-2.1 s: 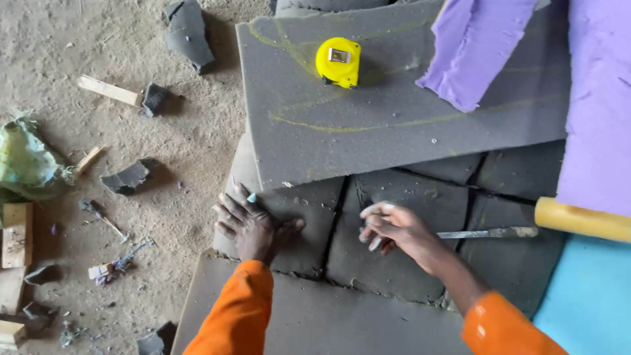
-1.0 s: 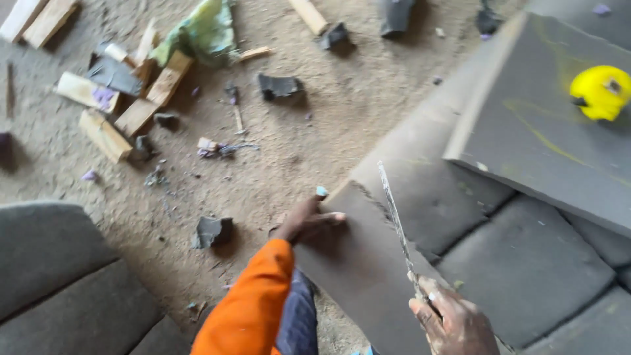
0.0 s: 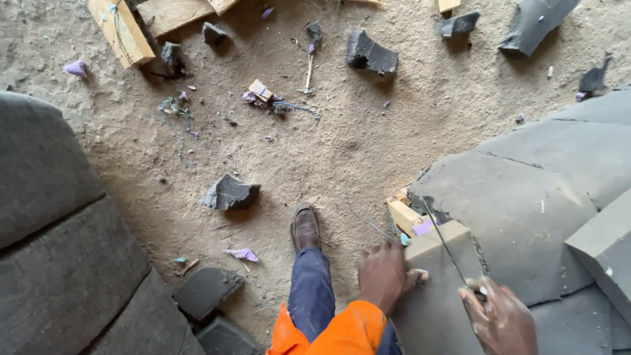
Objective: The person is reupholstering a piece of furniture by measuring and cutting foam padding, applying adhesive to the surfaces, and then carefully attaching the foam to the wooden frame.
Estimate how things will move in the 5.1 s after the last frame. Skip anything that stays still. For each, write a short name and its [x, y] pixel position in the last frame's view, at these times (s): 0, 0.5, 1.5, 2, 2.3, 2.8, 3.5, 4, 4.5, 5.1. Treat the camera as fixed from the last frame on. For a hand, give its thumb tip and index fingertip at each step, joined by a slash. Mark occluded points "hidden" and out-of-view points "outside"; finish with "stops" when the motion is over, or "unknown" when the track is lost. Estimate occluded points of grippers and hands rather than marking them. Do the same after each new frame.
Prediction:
long knife: [451, 256] [471, 324] [467, 273] [466, 303] [460, 278] [475, 322] [457, 300] [462, 296] [473, 324] [466, 316]
long grey foam strip: [426, 320] [432, 328] [434, 340] [426, 340] [429, 345] [434, 344] [434, 336] [431, 328] stops
left hand: [419, 273]/[400, 246] [430, 268]/[397, 248] [435, 252]/[419, 239] [415, 240]/[412, 243] [429, 247]/[418, 239] [429, 252]/[419, 240] [411, 241]/[409, 228] [394, 245]/[397, 241] [392, 249]/[396, 245] [394, 241]/[390, 244]
right hand: [466, 294]/[469, 285] outside [468, 298]/[478, 306] [473, 339]/[479, 346] [462, 297]/[465, 303] outside [475, 335]/[480, 339] [474, 344]/[474, 332] outside [479, 342]/[491, 340]

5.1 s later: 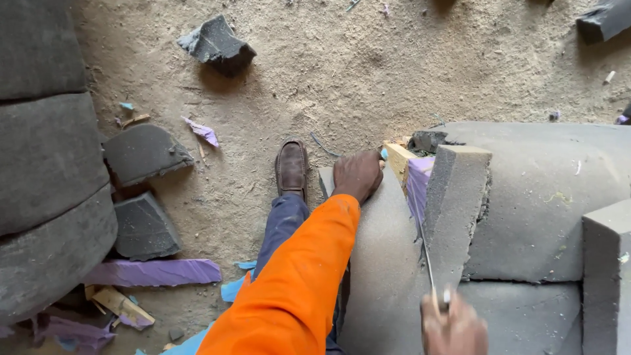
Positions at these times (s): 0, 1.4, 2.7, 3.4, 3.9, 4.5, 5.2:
long knife: [428, 261] [409, 329] [412, 317] outside outside outside outside
long grey foam strip: [383, 271] [390, 321] [373, 291] [371, 292] [372, 294] [367, 299] [363, 310]
left hand: [380, 164]/[373, 169] [432, 295]/[452, 236] [409, 285]/[411, 251] [397, 282]/[407, 261] [398, 282]/[403, 260] [393, 280]/[393, 258] [358, 344]/[391, 319]
right hand: [430, 294]/[441, 300] [414, 354]/outside [413, 346]/outside outside outside outside outside

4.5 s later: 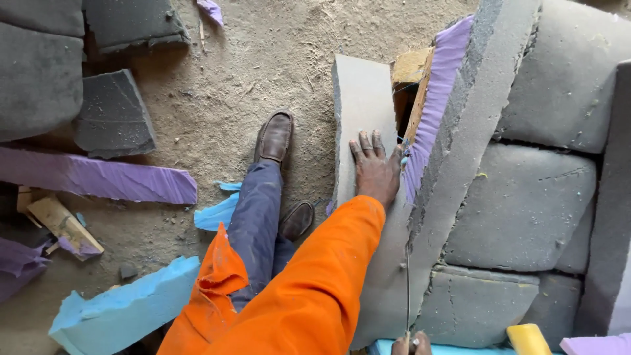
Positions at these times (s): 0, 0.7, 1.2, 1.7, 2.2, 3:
long knife: [408, 294] [403, 264] [397, 290] [392, 300] [386, 327] outside
long grey foam strip: [369, 192] [365, 201] [356, 205] [348, 205] [338, 204] [329, 201]
left hand: [402, 164]/[401, 147] [356, 234]/[396, 205] [375, 243]/[383, 210] [360, 246]/[373, 212] [329, 254]/[357, 225] [330, 263]/[339, 235]
right hand: [404, 323]/[407, 335] [403, 297]/[399, 311] [394, 318]/[393, 331] [388, 337]/[401, 337] [384, 347]/[393, 345] outside

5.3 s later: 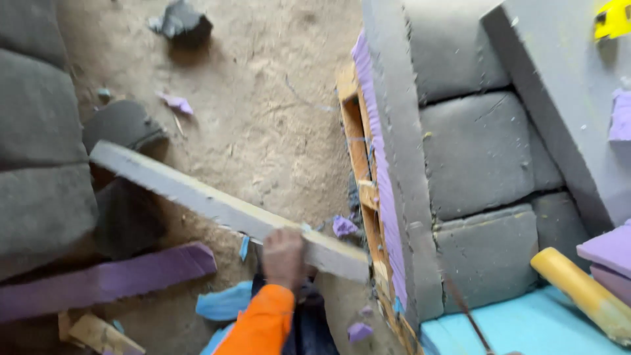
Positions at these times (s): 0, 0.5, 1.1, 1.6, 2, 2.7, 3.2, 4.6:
long knife: hidden [459, 250] [471, 57] outside outside outside outside outside
long grey foam strip: [227, 210] [221, 99] outside outside stops
left hand: [294, 245]/[297, 237] [246, 84]/[236, 63] [377, 30]/[337, 44] outside/[373, 12] outside/[362, 25] [414, 7]/[390, 9] outside/[391, 12] outside/[381, 14]

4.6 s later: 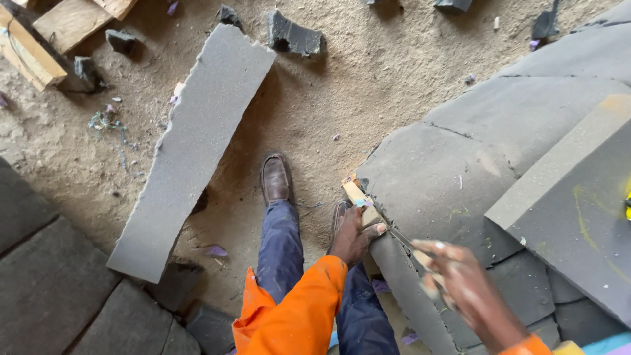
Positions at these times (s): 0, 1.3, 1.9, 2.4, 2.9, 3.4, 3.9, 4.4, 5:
long knife: [409, 247] [426, 275] [393, 233] [395, 235] [396, 236] [394, 248] [397, 268] [381, 280] [355, 252]
small grey foam chunk: [371, 216] [303, 202] [360, 204] [356, 202] [351, 205] [354, 210] [355, 206] [354, 205] [311, 195]
left hand: [383, 226]/[372, 216] [306, 213]/[293, 205] [376, 238]/[371, 230] [377, 230]/[370, 227] [373, 225]/[367, 227] [372, 231]/[362, 226] [367, 224]/[361, 226] [360, 221]/[353, 221] [313, 212]/[306, 210]
right hand: [435, 260]/[416, 246] [457, 307]/[431, 298] [430, 269]/[431, 267] [429, 272]/[429, 273] [429, 267]/[411, 250] [416, 283]/[411, 268] [405, 291]/[398, 270] [388, 302]/[382, 287] [364, 277]/[363, 264]

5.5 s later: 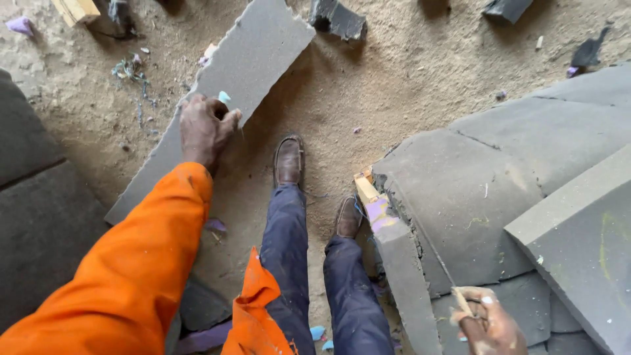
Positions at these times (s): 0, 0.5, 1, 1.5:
long knife: [439, 261] [440, 253] [536, 290] [582, 322]
small grey foam chunk: [219, 110] [355, 103] stops
left hand: [242, 112]/[229, 115] [302, 114]/[294, 65] [408, 146]/[395, 154] outside/[586, 220]
right hand: [455, 314]/[458, 292] [480, 310]/[454, 303] [517, 338]/[522, 338] [558, 348]/[576, 347]

